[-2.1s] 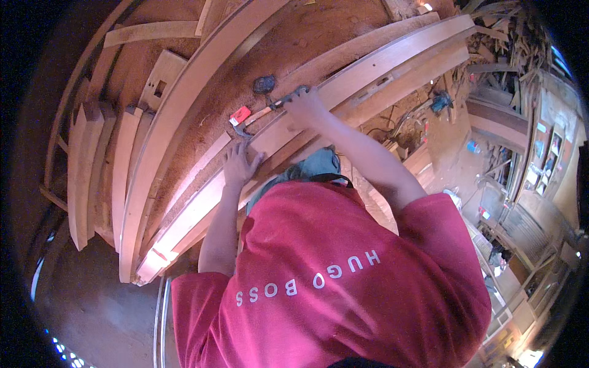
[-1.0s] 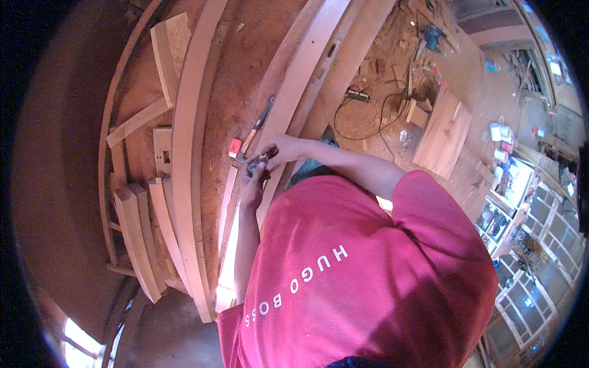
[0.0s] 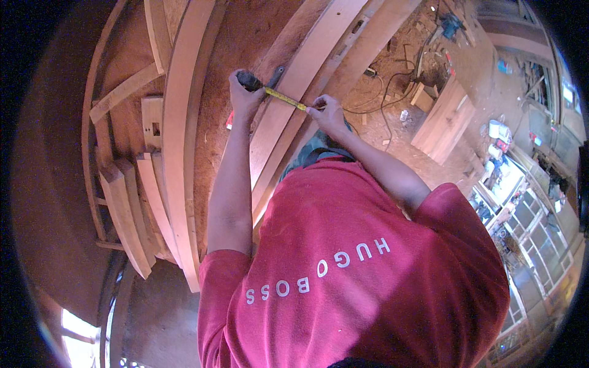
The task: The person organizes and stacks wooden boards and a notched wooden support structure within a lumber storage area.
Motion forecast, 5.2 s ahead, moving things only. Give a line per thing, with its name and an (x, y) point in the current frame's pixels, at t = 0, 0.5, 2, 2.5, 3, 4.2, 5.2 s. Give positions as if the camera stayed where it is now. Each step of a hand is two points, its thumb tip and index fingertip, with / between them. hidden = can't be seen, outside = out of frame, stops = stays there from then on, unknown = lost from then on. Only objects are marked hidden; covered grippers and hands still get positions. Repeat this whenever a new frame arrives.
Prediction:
black tape measure with yellow blade: (248, 81) (249, 80) (247, 82) (246, 143) (292, 139) (398, 105) (397, 102)
long wooden beam with notch and mortise: (284, 120) (284, 120) (284, 120) (284, 120) (284, 120) (292, 71) (306, 101)
left hand: (262, 88)/(244, 72) (260, 87)/(240, 72) (261, 88)/(242, 72) (264, 140)/(246, 131) (309, 152)/(292, 128) (299, 106)/(275, 65) (315, 131)/(275, 114)
right hand: (308, 109)/(315, 105) (308, 108)/(313, 106) (307, 108)/(314, 104) (284, 141)/(284, 136) (281, 122)/(277, 126) (390, 101)/(390, 107) (387, 103)/(392, 106)

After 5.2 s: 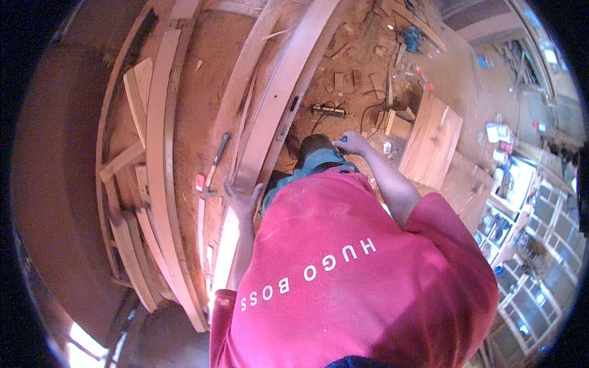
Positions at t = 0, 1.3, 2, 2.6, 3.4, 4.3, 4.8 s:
black tape measure with yellow blade: (343, 140) (360, 140) hidden hidden hidden (239, 245) (242, 241)
long wooden beam with notch and mortise: (252, 161) (257, 174) (250, 199) (245, 206) (239, 201) (235, 242) (244, 225)
left hand: (261, 186)/(224, 177) (251, 232)/(225, 224) (264, 221)/(233, 210) (264, 225)/(233, 219) (297, 265)/(302, 258) (232, 302)/(226, 306) unknown
right hand: (332, 144)/(343, 145) (349, 145)/(360, 144) (307, 150)/(318, 143) (319, 173)/(322, 163) (308, 178)/(306, 170) (245, 248)/(230, 242) (249, 245)/(233, 238)

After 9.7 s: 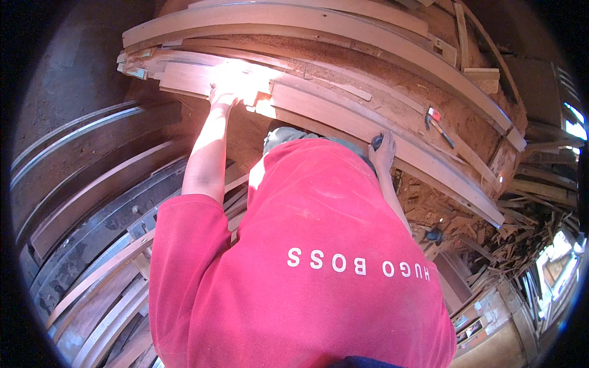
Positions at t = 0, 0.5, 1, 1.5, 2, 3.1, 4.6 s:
black tape measure with yellow blade: (377, 142) (377, 141) (377, 141) (376, 140) (377, 140) (378, 140) (396, 121)
long wooden beam with notch and mortise: (353, 120) (353, 119) (353, 119) (352, 118) (353, 118) (352, 120) (361, 137)
left hand: (239, 90)/(231, 89) (239, 93)/(230, 89) (238, 90)/(227, 88) (234, 88)/(225, 88) (236, 89)/(228, 87) (239, 87)/(232, 86) (362, 148)/(365, 119)
right hand: (371, 146)/(385, 131) (370, 146)/(384, 131) (370, 146)/(385, 131) (369, 145)/(385, 129) (370, 146)/(383, 130) (371, 146)/(383, 131) (396, 131)/(404, 120)

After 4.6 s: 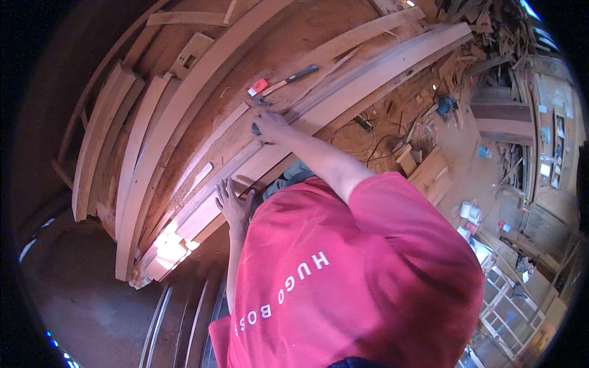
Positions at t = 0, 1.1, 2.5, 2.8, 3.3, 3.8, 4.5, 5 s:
long wooden beam with notch and mortise: (274, 152) (294, 133) (240, 122) (240, 121) (261, 85) stops
wooden board with a row of slots: (137, 133) (137, 133) (137, 133) (137, 133) (137, 133) (132, 165) (118, 169) (128, 137)
left hand: (252, 192)/(227, 178) (245, 202)/(224, 176) (208, 193)/(186, 162) (208, 187)/(187, 161) (233, 171)/(212, 168) (235, 203)/(223, 207) (200, 199)/(189, 205) (115, 188)/(132, 181)
right hand: (260, 140)/(257, 122) (349, 111)/(330, 95) (304, 80)/(280, 63) (306, 77)/(280, 59) (220, 64)/(219, 51) (155, 109)/(157, 95) (144, 117)/(144, 93) (186, 61)/(159, 49)

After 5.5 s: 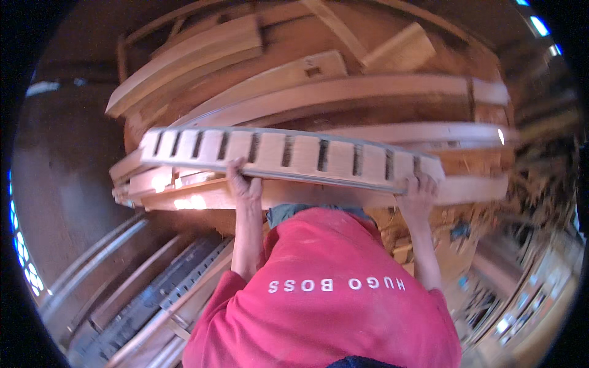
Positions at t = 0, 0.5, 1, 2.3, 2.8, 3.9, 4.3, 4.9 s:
wooden board with a row of slots: (290, 155) (214, 185) (319, 134) (355, 195) (356, 195) (341, 203) stops
left hand: (235, 161)/(236, 156) (154, 240)/(136, 194) (334, 204)/(334, 168) (304, 217)/(303, 182) (305, 217)/(311, 183) (295, 178)/(274, 167) (277, 185)/(266, 151) (286, 141)/(274, 131)
right hand: (398, 190)/(410, 176) (368, 200)/(381, 185) (434, 203)/(430, 192) (416, 200)/(401, 192) (404, 198)/(395, 201) (410, 193)/(413, 196) (378, 167)/(387, 150) (330, 85)/(332, 70)

